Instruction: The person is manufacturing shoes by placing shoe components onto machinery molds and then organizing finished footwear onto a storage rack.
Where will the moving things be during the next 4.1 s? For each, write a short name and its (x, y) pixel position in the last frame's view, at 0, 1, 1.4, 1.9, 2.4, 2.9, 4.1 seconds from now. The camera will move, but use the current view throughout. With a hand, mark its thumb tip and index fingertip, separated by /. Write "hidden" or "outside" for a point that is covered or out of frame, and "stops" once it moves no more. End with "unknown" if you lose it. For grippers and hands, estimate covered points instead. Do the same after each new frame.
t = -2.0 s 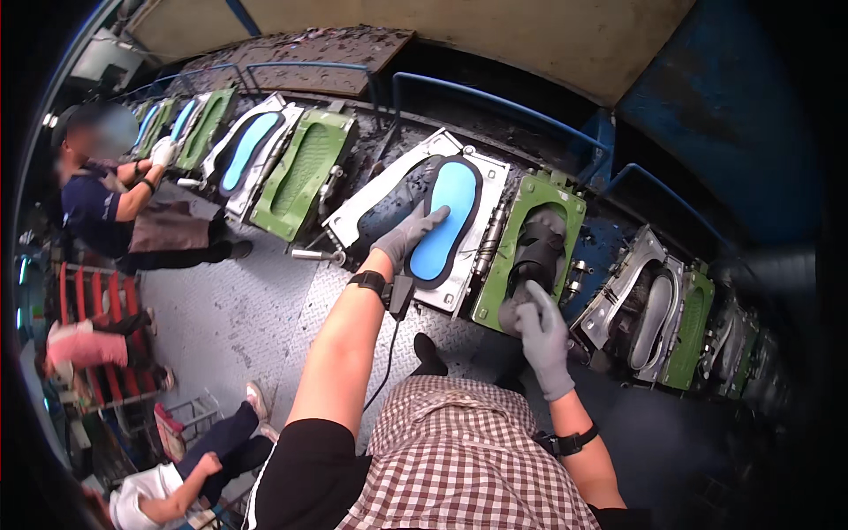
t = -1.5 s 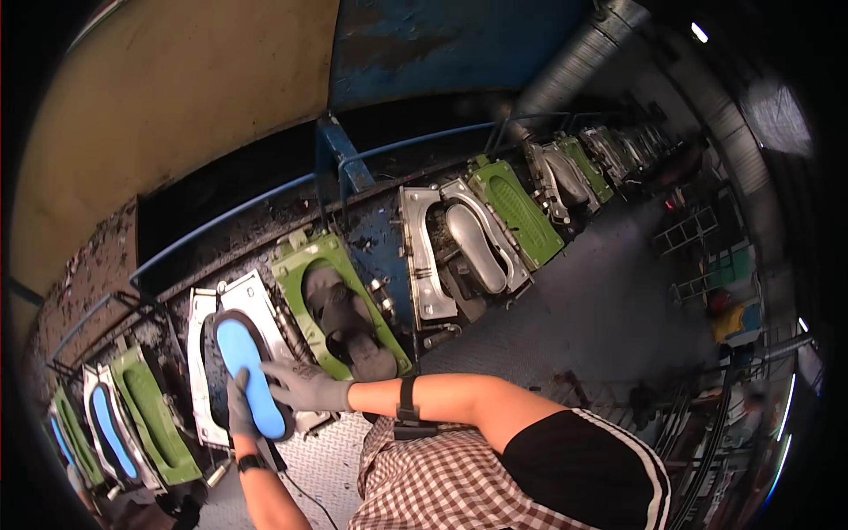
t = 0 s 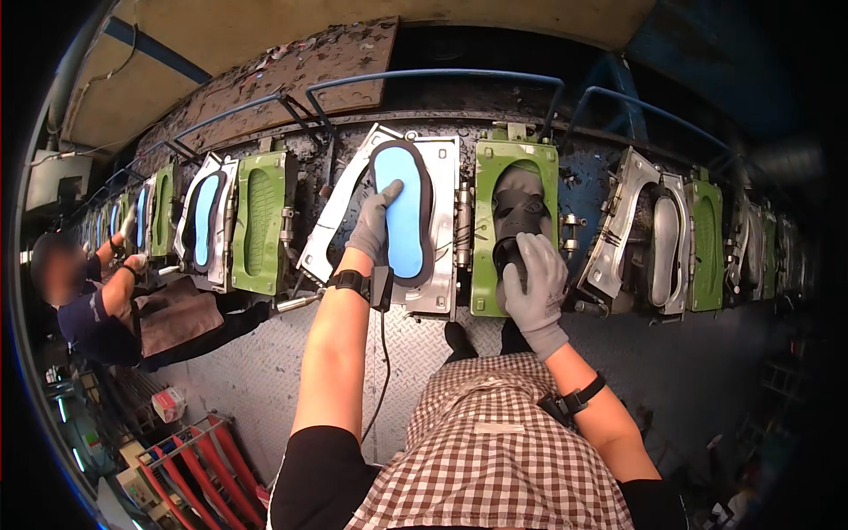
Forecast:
black sandal upper with blue insole: (401, 212) (448, 205) (448, 205) (448, 205) (448, 205) (448, 205) hidden
black sandal upper with blue insole: (519, 225) (691, 257) (689, 197) (630, 241) (654, 200) (654, 254) (681, 245)
left hand: (401, 184)/(411, 195) (648, 257)/(628, 220) (647, 268)/(641, 251) (583, 320)/(592, 310) (578, 299)/(586, 284) (618, 256)/(607, 252) (671, 279)/(676, 268)
right hand: (513, 266)/(524, 236) (685, 282)/(693, 269) (664, 243)/(662, 228) (614, 301)/(610, 289) (637, 219)/(638, 206) (659, 270)/(654, 270) (724, 309)/(725, 300)

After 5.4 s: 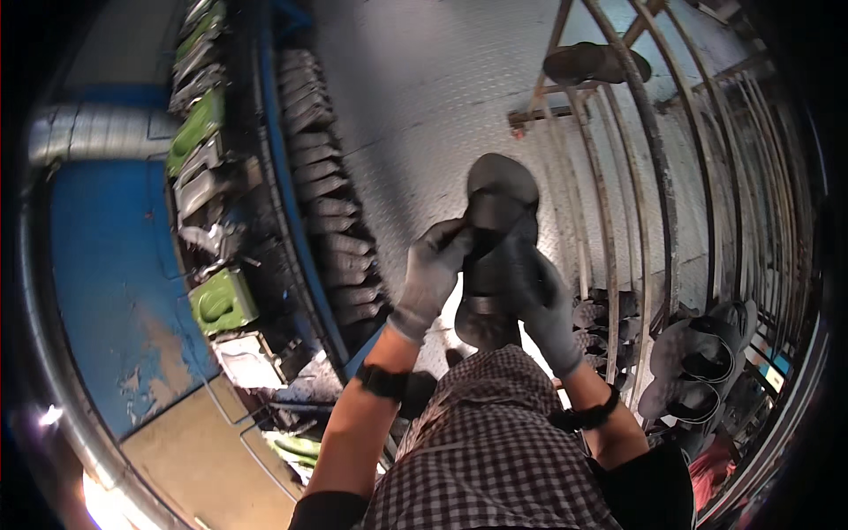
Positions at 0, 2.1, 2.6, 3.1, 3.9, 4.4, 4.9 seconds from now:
black sandal upper with blue insole: (498, 249) (576, 12) (550, 2) (366, 73) (324, 526) (291, 516) (284, 527)
left hand: (472, 237)/(469, 226) (354, 327)/(351, 321) (356, 329)/(351, 325) (305, 208)/(294, 218) (346, 510)/(353, 524) (352, 522)/(348, 529) (333, 506)/(334, 493)
right hand: (523, 283)/(530, 246) (531, 15)/(544, 18) (564, 33)/(568, 33) (398, 71)/(402, 64) (295, 484)/(282, 469) (301, 491)/(293, 482) (301, 507)/(290, 502)

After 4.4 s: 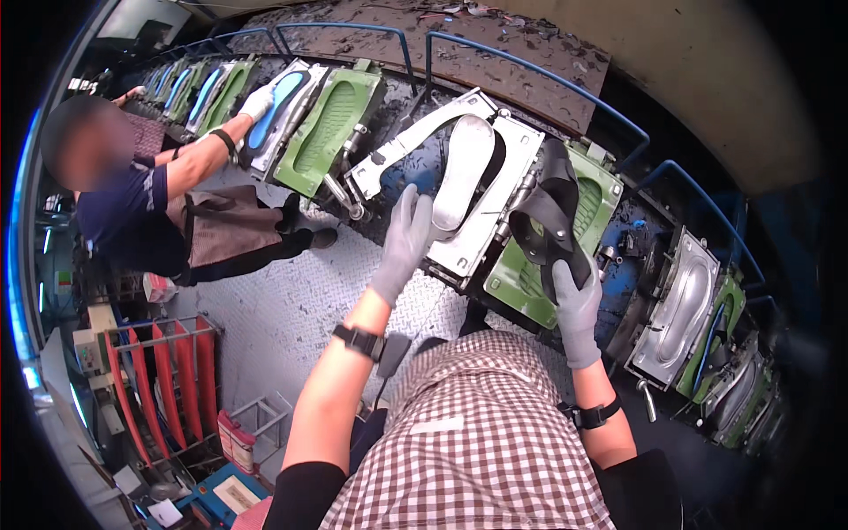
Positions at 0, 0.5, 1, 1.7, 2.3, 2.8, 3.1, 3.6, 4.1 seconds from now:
black sandal upper with blue insole: (551, 219) (520, 112) (437, 188) (463, 171) (493, 180) stops
black sandal upper with blue insole: (713, 341) (713, 341) (713, 341) (713, 341) (713, 341) (707, 345) (712, 355) (730, 310) (665, 299)
hinged silver mold frame: (676, 307) (676, 307) (676, 307) (676, 307) (676, 307) (664, 301) (648, 281) (655, 286) (655, 286)
left hand: (435, 215)/(422, 188) (459, 161)/(473, 172) (402, 191)/(429, 210) (480, 156)/(481, 130) (617, 345)/(632, 335) (610, 406)/(593, 393) (597, 355)/(579, 346) (674, 299)/(665, 293) (630, 374)/(625, 351)
right hand: (560, 265)/(570, 244) (519, 170)/(538, 155) (409, 239)/(418, 231) (478, 198)/(507, 186) (698, 393)/(689, 403) (690, 384)/(688, 382) (709, 387)/(709, 381) (734, 344)/(738, 331) (650, 351)/(650, 336)

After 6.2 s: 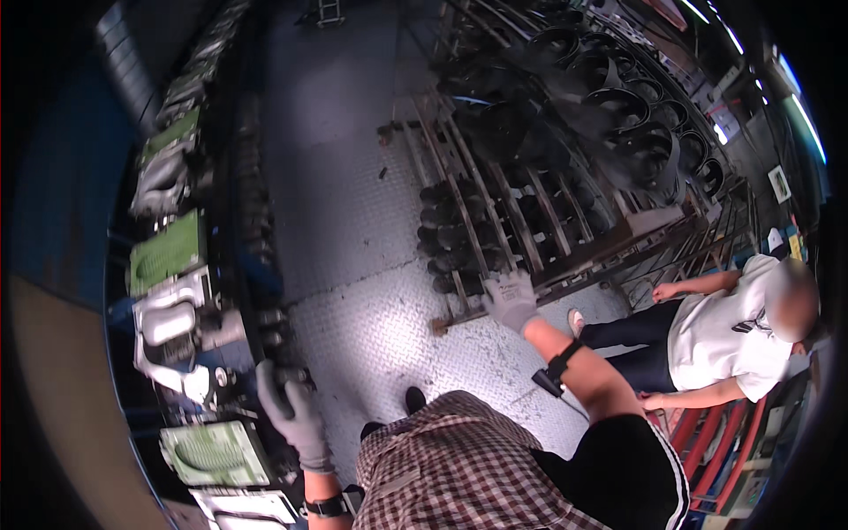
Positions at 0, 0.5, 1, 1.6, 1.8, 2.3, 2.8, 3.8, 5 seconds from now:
black sandal upper with blue insole: hidden (470, 51) (442, 79) (152, 364) (153, 338) (139, 380) (197, 513) outside (244, 529)
black sandal upper with blue insole: hidden (490, 69) (466, 87) (158, 322) (157, 295) (160, 279) (160, 279) (160, 279) (139, 288)
black sandal upper with blue insole: hidden (498, 89) (504, 111) (167, 221) (140, 267) hidden hidden hidden (91, 276)
black sandal upper with blue insole: hidden (538, 175) (563, 155) (210, 187) (206, 213) hidden hidden hidden (179, 118)
left hand: (297, 381)/(281, 359) (470, 78)/(458, 56) (455, 94)/(447, 99) (172, 331)/(163, 348) (175, 297)/(170, 325) (172, 378)/(169, 370) outside/(263, 526) outside (184, 322)/(193, 326)
right hand: (489, 291)/(493, 278) (513, 120)/(526, 130) (520, 137)/(518, 144) (201, 205)/(192, 195) (184, 256)/(179, 243) (176, 346)/(170, 343) (196, 479)/(190, 476) (281, 521)/(266, 504) (152, 284)/(145, 276)

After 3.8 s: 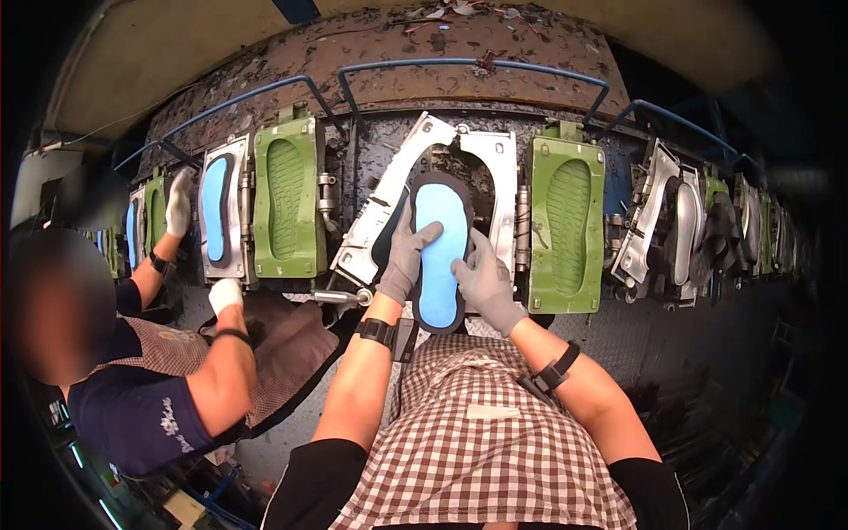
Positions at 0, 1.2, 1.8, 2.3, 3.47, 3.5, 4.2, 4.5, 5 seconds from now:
black sandal upper with blue insole: (440, 252) (463, 211) (463, 211) (463, 211) (463, 211) (463, 211) (463, 211) hidden hidden
black sandal upper with blue insole: (716, 232) (722, 218) (664, 245) (672, 252) (679, 227) stops
black sandal upper with blue insole: hidden (781, 262) (781, 262) (781, 262) (800, 254) (802, 256) (783, 220) (767, 244) (775, 247)
left hand: (442, 223)/(424, 193) (674, 231)/(659, 221) (665, 311)/(655, 304) (673, 238)/(662, 232) (763, 252)/(765, 229) (763, 255)/(764, 232) (738, 228)/(731, 227) (733, 248)/(725, 248) (755, 233)/(740, 211)
right hand: (458, 261)/(473, 235) (720, 236)/(725, 223) (668, 302)/(660, 288) (672, 261)/(676, 238) (778, 267)/(773, 252) (773, 267)/(768, 254) (753, 235)/(749, 223) (745, 276)/(741, 263) (749, 255)/(747, 239)

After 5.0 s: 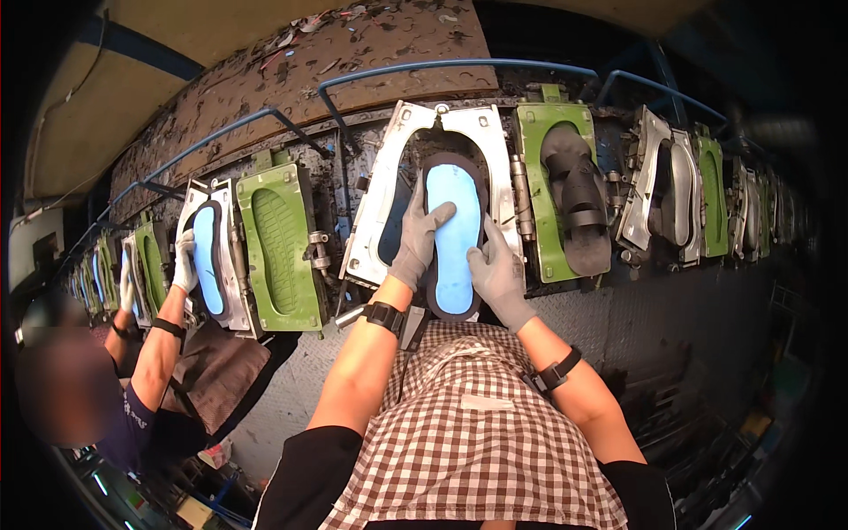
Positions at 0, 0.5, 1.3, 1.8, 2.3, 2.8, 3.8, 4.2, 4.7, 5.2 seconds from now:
black sandal upper with blue insole: (452, 236) (488, 183) (560, 196) (560, 196) (560, 196) (560, 196) hidden hidden hidden hidden
black sandal upper with blue insole: (576, 196) (576, 196) (694, 183) (646, 164) (634, 213) (638, 185) hidden hidden hidden hidden
pair of black sandal uppers: hidden hidden hidden hidden hidden hidden (779, 439) (764, 456) (795, 397) (798, 239)
pair of black sandal uppers: hidden hidden hidden hidden hidden hidden (766, 456) (743, 472) (727, 479) (791, 282)
left hand: (457, 204)/(432, 171) (503, 213)/(461, 170) (672, 189)/(654, 173) (658, 235)/(642, 226) (654, 197)/(645, 194) (657, 172)/(633, 161) (790, 295)/(791, 291) (757, 455)/(760, 449) (787, 396)/(786, 390) (791, 238)/(787, 227)
right hand: (472, 250)/(485, 216) (541, 220)/(543, 190) (726, 207)/(724, 196) (664, 220)/(658, 209) (663, 214)/(659, 198) (674, 192)/(669, 172) (765, 441)/(768, 443) (744, 470)/(734, 482) (727, 492)/(721, 499) (788, 294)/(789, 293)

